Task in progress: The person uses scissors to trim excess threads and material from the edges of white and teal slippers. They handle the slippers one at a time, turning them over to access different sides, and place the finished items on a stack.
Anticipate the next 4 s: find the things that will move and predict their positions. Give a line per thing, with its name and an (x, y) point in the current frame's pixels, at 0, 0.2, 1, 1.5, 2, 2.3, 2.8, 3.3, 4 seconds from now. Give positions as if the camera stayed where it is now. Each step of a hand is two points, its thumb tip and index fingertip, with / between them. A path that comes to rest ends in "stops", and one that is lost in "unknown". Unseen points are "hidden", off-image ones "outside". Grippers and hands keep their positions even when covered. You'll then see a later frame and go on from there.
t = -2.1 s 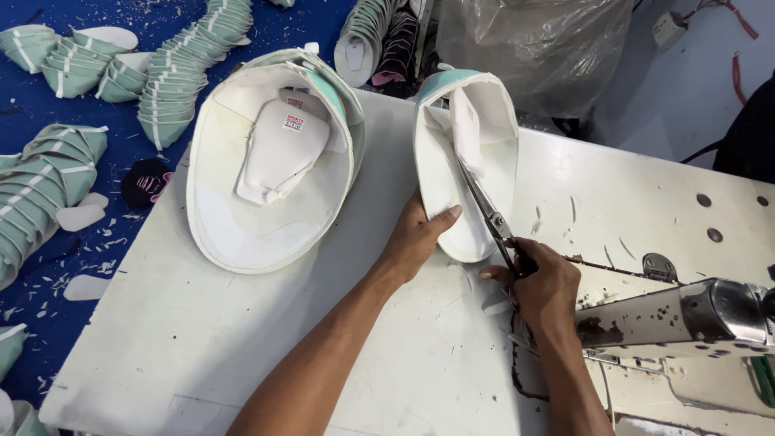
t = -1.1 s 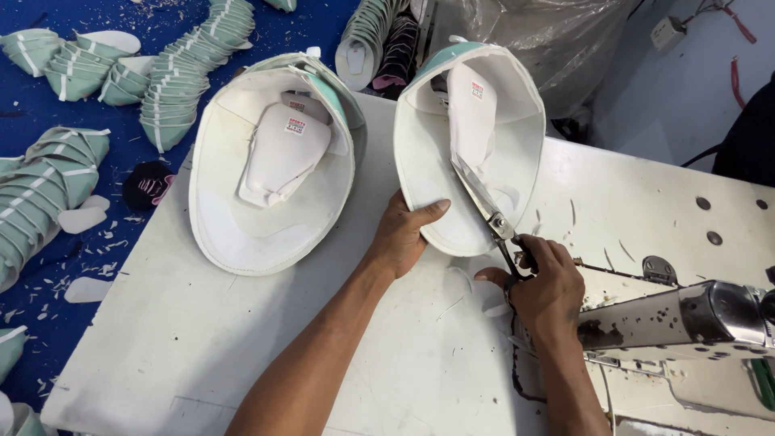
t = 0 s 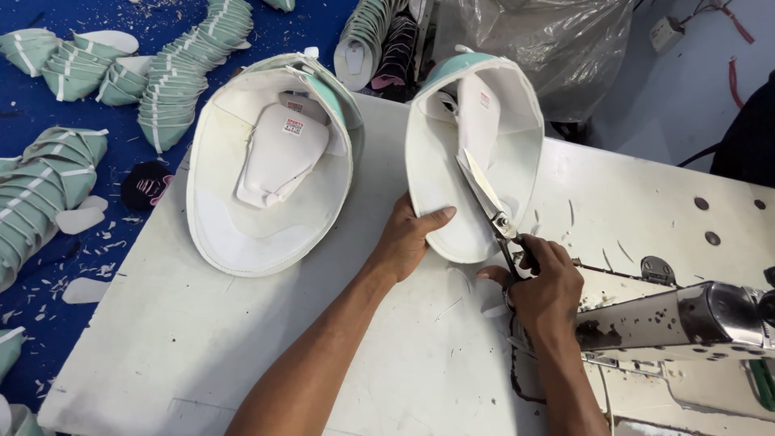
white and teal slipper upper: (473, 157) (477, 160) (508, 166) (482, 165) (438, 119) (420, 115) (429, 121) stops
large metal scissors: (501, 224) (499, 222) (596, 211) (564, 212) (510, 219) (493, 224) (490, 224) (503, 219) (482, 226)
left hand: (449, 210)/(452, 185) (451, 214)/(452, 186) (460, 229)/(462, 194) (446, 203)/(428, 176) (419, 174)/(393, 147) (406, 168)/(385, 144) (415, 173)/(395, 147) stops
right hand: (481, 274)/(522, 237) (495, 262)/(517, 235) (536, 241)/(552, 229) (507, 249)/(527, 234) (472, 274)/(524, 237) (474, 274)/(516, 236) (479, 271)/(511, 233) (478, 269)/(512, 241) (451, 285)/(493, 248)

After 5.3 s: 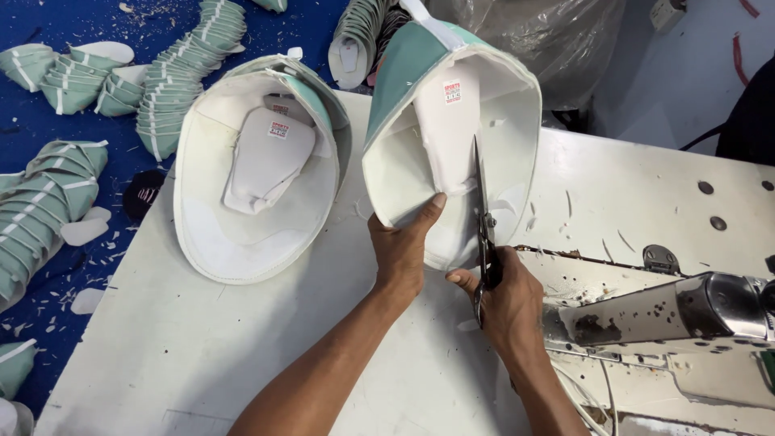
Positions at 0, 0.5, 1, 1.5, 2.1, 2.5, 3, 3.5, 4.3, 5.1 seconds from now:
white and teal slipper upper: (453, 145) (450, 147) (462, 149) (458, 151) (453, 154) (455, 150) (467, 148) (468, 155) (408, 110) (498, 169)
large metal scissors: (486, 222) (484, 221) (495, 216) (494, 219) (493, 221) (500, 221) (502, 219) (502, 219) (500, 230) (609, 215)
left hand: (441, 200)/(423, 178) (440, 201)/(419, 178) (449, 205)/(433, 188) (443, 202)/(427, 183) (439, 200)/(425, 183) (439, 200)/(427, 184) (446, 203)/(438, 190) (448, 207)/(441, 191) (391, 176)/(373, 147) (457, 215)/(438, 182)
right hand: (445, 274)/(484, 261) (478, 261)/(480, 267) (462, 265)/(492, 259) (477, 262)/(486, 262) (461, 273)/(484, 263) (464, 274)/(499, 270) (467, 272)/(499, 266) (472, 268)/(493, 265) (484, 275)/(517, 262) (509, 253)/(532, 222)

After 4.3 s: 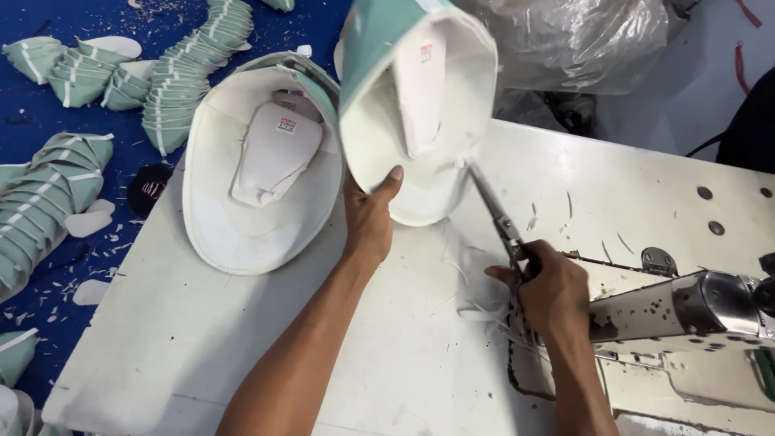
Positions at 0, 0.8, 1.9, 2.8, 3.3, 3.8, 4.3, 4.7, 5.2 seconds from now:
white and teal slipper upper: (418, 109) (505, 168) (458, 142) (494, 190) (482, 150) (476, 156) (476, 160) (481, 159) (478, 153)
large metal scissors: (505, 229) (614, 215) (550, 211) (603, 223) (571, 199) (552, 198) (547, 196) stops
left hand: (399, 174)/(382, 145) (464, 212)/(446, 181) (434, 187)/(413, 160) (452, 232)/(488, 209) (429, 184)/(428, 161) (428, 185)/(421, 159) (426, 183)/(417, 157) (429, 185)/(426, 162) (429, 190)/(421, 158)
right hand: (489, 273)/(521, 261) (515, 250)/(538, 221) (496, 256)/(519, 250) (545, 240)/(566, 238) (523, 233)/(541, 227) (513, 238)/(531, 221) (512, 240)/(528, 222) stops

